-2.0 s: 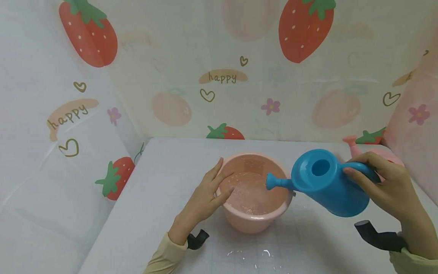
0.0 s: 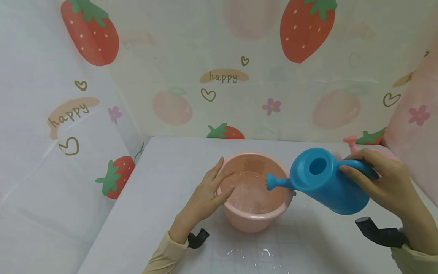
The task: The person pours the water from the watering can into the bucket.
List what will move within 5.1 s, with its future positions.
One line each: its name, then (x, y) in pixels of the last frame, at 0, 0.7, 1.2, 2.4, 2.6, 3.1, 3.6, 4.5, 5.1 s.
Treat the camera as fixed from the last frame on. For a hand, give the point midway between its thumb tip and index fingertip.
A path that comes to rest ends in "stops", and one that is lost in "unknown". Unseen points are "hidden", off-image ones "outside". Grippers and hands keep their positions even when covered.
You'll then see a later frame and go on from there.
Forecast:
right hand: (329, 165) (328, 165) (327, 164) (324, 164) (323, 164) (322, 164) stops

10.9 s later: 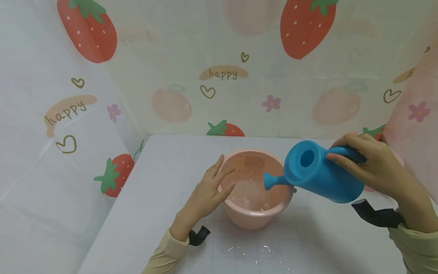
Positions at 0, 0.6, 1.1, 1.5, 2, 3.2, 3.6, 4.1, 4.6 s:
blue watering can: (323, 172) (323, 172) (323, 172) (324, 171) (324, 171) (326, 170) (328, 168) stops

